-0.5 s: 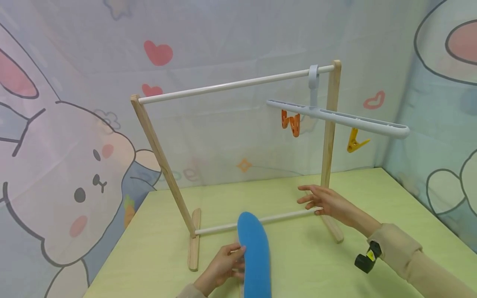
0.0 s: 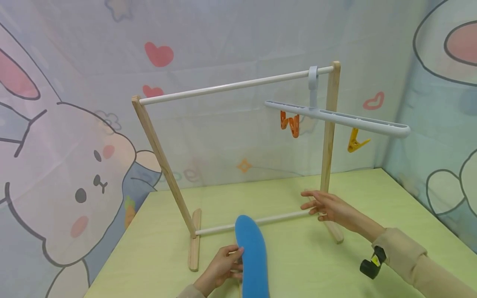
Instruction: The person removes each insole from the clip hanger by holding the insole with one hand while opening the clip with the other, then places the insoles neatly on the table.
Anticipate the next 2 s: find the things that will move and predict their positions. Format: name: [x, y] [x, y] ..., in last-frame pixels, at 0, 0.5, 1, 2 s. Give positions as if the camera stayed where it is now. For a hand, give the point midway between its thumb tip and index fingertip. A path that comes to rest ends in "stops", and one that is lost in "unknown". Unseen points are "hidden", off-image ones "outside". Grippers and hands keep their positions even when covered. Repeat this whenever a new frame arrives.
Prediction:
left hand: [244, 244] [240, 243] [233, 240] unknown

